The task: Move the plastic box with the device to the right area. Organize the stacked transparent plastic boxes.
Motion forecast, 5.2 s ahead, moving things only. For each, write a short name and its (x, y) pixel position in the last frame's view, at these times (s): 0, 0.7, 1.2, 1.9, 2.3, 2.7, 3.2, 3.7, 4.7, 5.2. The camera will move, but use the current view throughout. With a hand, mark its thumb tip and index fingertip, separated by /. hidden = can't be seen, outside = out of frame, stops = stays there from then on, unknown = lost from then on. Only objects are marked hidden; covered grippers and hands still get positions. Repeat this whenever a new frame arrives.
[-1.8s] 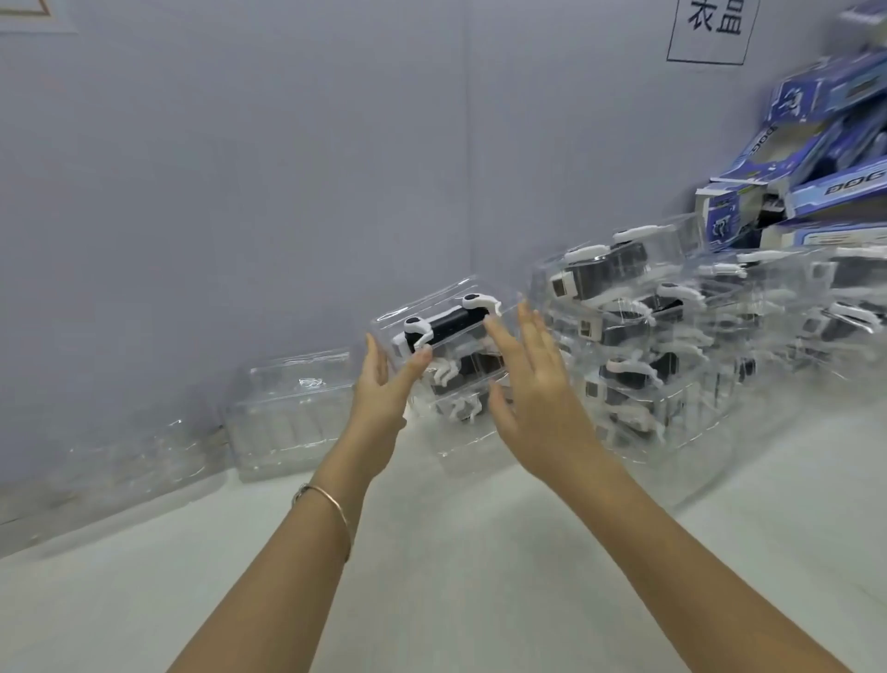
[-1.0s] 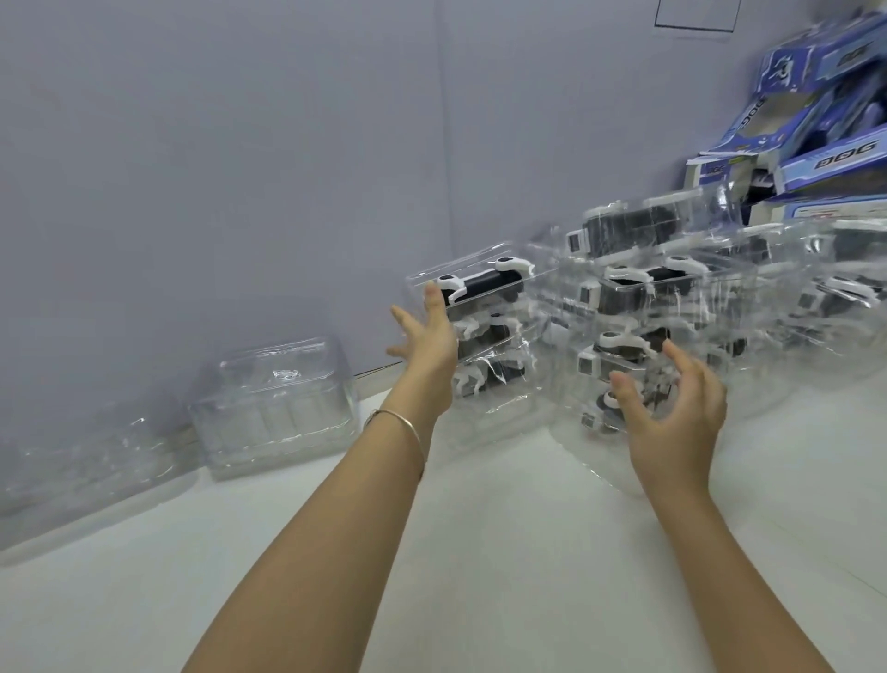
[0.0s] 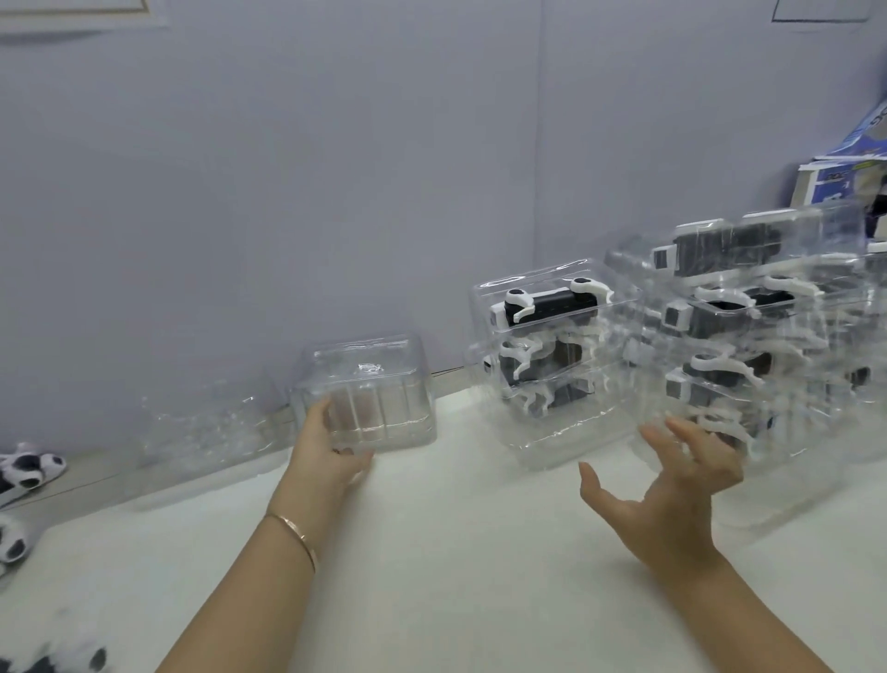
stack of empty clear plastic trays: (364, 395) (337, 419) (275, 550) (163, 646) (196, 610) (209, 598) (200, 578) (194, 596) (40, 519) outside
clear plastic tray: hidden hidden hidden hidden hidden hidden hidden hidden (413, 465) (331, 637)
left hand: (339, 390)/(344, 405) (305, 375)/(293, 426) (252, 509)/(239, 474) (146, 587)/(154, 560) (167, 583)/(203, 529) (198, 570)/(196, 530) (199, 568)/(169, 484) (246, 566)/(205, 478) unknown
right hand: (585, 456)/(643, 413) (579, 465)/(636, 423) (303, 510)/(318, 460) (290, 471)/(257, 447) (295, 476)/(267, 441) (294, 475)/(263, 442) (248, 500)/(255, 421) (204, 533)/(231, 438) (330, 474)/(330, 396) outside/(228, 593)

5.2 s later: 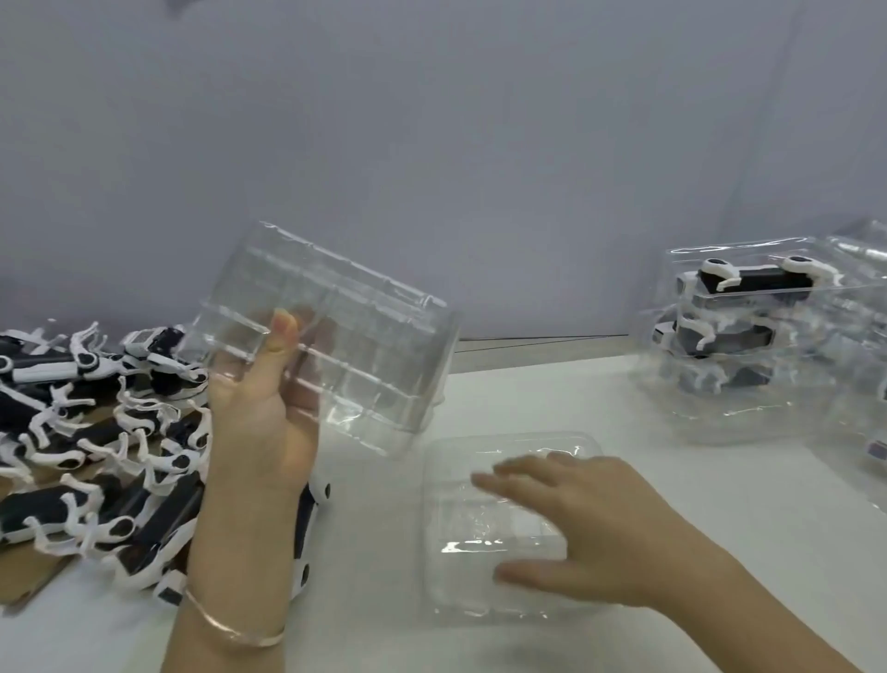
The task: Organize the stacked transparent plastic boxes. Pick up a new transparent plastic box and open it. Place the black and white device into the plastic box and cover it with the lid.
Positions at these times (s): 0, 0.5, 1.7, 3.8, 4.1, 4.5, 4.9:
stack of empty clear plastic trays: (327, 336) (532, 311) (510, 335) stops
clear plastic tray: (513, 525) (525, 527) (513, 474) (495, 486) stops
left hand: (293, 320)/(284, 302) (502, 362)/(489, 363) (485, 506)/(428, 407) unknown
right hand: (489, 561)/(459, 461) (559, 335)/(601, 297) (553, 542)/(597, 392) unknown

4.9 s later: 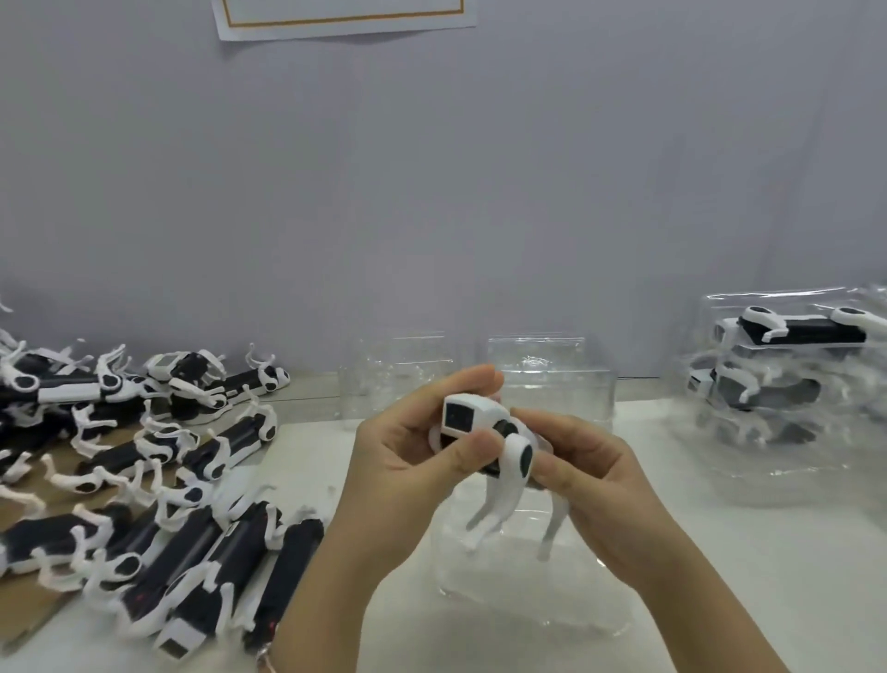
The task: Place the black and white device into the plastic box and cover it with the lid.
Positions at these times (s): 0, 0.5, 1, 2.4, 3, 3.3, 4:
clear plastic tray: (534, 562) (534, 562) (534, 562) (534, 562) (534, 562) (541, 551) (536, 541)
black and white robot dog: (496, 441) (530, 421) (512, 425) (519, 420) (574, 394) (562, 418) (533, 510)
left hand: (509, 445)/(498, 375) (504, 440)/(492, 361) (486, 448)/(480, 403) (457, 399)/(479, 370) (487, 466)/(459, 366) (521, 563)/(473, 442) (519, 560)/(476, 449)
right hand: (530, 452)/(503, 408) (528, 445)/(529, 379) (518, 447)/(569, 372) (561, 418)/(522, 396) (564, 423)/(580, 374) (555, 434)/(568, 386) (525, 510)/(517, 472)

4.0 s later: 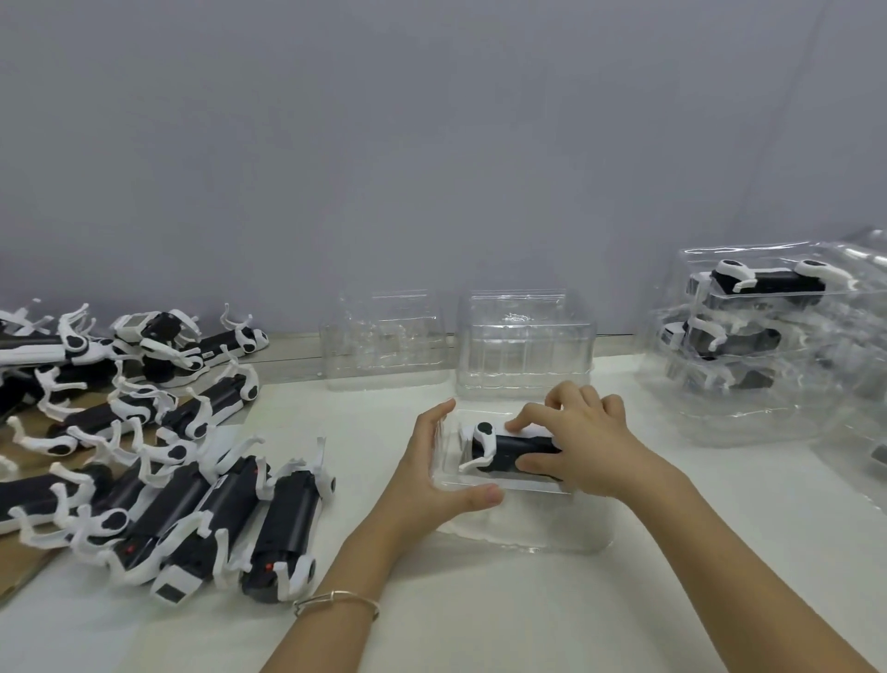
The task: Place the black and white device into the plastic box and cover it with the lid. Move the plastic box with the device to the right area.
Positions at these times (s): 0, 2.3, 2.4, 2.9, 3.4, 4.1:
clear plastic tray: (521, 479) (543, 384) (536, 397) (649, 505) (800, 536) outside
black and white robot dog: (516, 455) (555, 361) (555, 371) (670, 483) (818, 518) outside
left hand: (505, 497)/(462, 399) (423, 375)/(438, 326) (377, 311)/(366, 283) (575, 466)/(520, 398) (652, 507)/(610, 464) (773, 438)/(709, 412)
right hand: (509, 455)/(501, 421) (588, 372)/(541, 362) (598, 374)/(585, 341) (657, 421)/(667, 382) outside outside

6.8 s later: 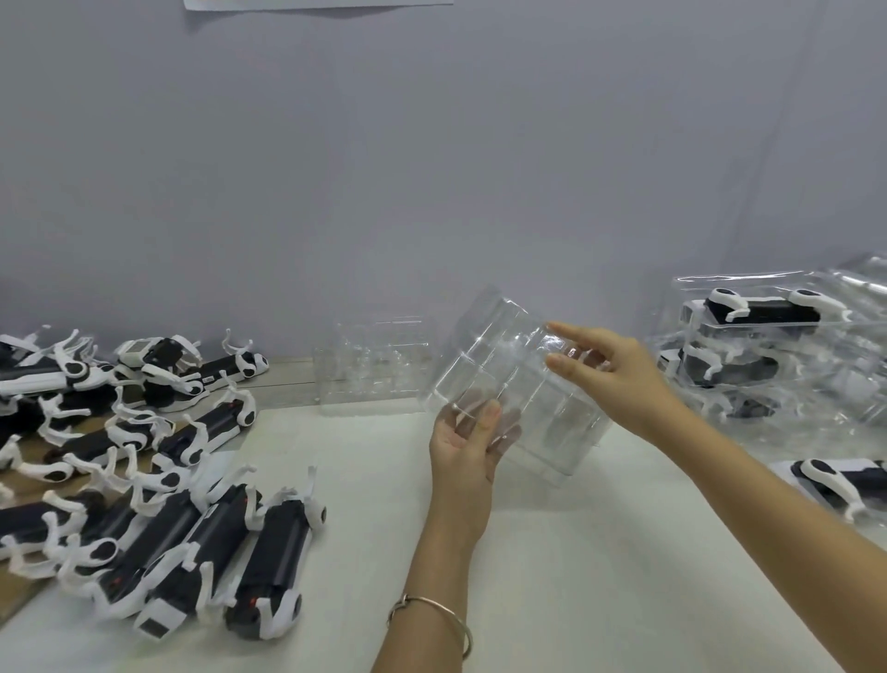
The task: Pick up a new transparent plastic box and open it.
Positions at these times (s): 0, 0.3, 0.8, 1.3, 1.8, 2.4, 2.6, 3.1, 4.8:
stack of empty clear plastic trays: (516, 386) (548, 429) (547, 417) (544, 419) (544, 433) (400, 355) (523, 344) (534, 381) (554, 367)
clear plastic tray: hidden hidden hidden hidden (629, 456) (619, 556) (623, 549) (623, 549) (568, 544)
left hand: (502, 401)/(485, 393) (538, 379)/(510, 356) (532, 375)/(512, 357) (509, 390)/(480, 359) (547, 387)/(450, 333) (337, 333)/(305, 326) (451, 315)/(437, 315) (480, 402)/(430, 394) unknown
right hand: (544, 356)/(545, 321) (627, 389)/(608, 346) (633, 371)/(612, 325) (613, 392)/(602, 332) (592, 390)/(589, 350) (610, 621)/(571, 537) (570, 392)/(607, 286) (554, 409)/(563, 377) (616, 561)/(620, 462)

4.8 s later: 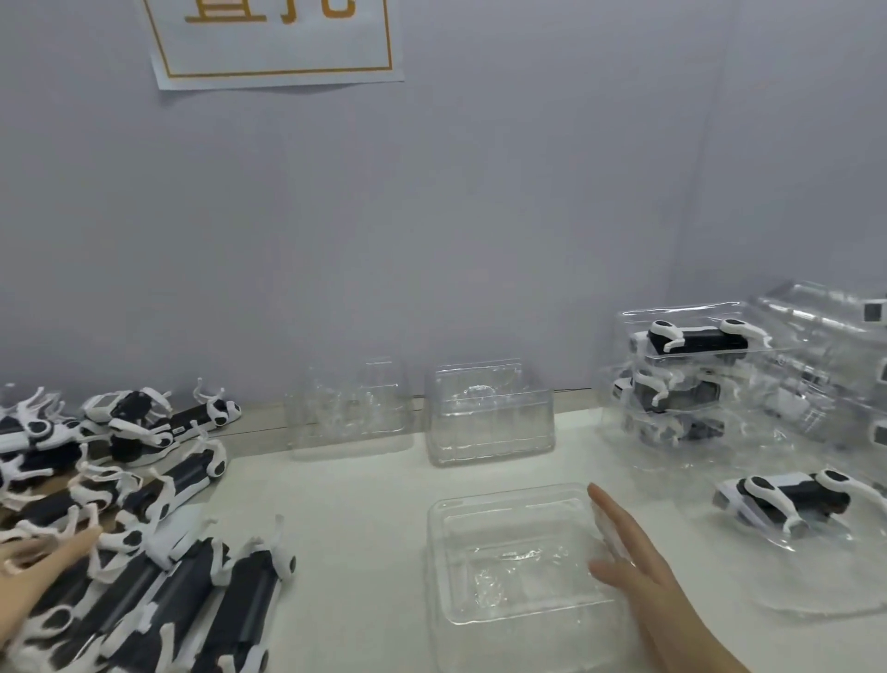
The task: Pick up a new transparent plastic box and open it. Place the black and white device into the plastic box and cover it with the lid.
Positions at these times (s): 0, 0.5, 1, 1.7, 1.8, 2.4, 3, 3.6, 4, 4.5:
clear plastic tray: (527, 576) (497, 582) (498, 606) stops
black and white robot dog: (69, 583) (134, 518) (203, 451) (515, 448) (509, 450) (493, 408) (485, 438) (473, 423) (458, 415) (463, 422)
right hand: (576, 589)/(577, 490) (555, 599)/(564, 496) (549, 536)/(562, 464) (520, 435)/(535, 408) (522, 426)/(526, 413) (515, 439)/(507, 367) (473, 466)/(453, 432) (487, 444)/(502, 387) (476, 453)/(519, 355) (500, 470)/(517, 354)

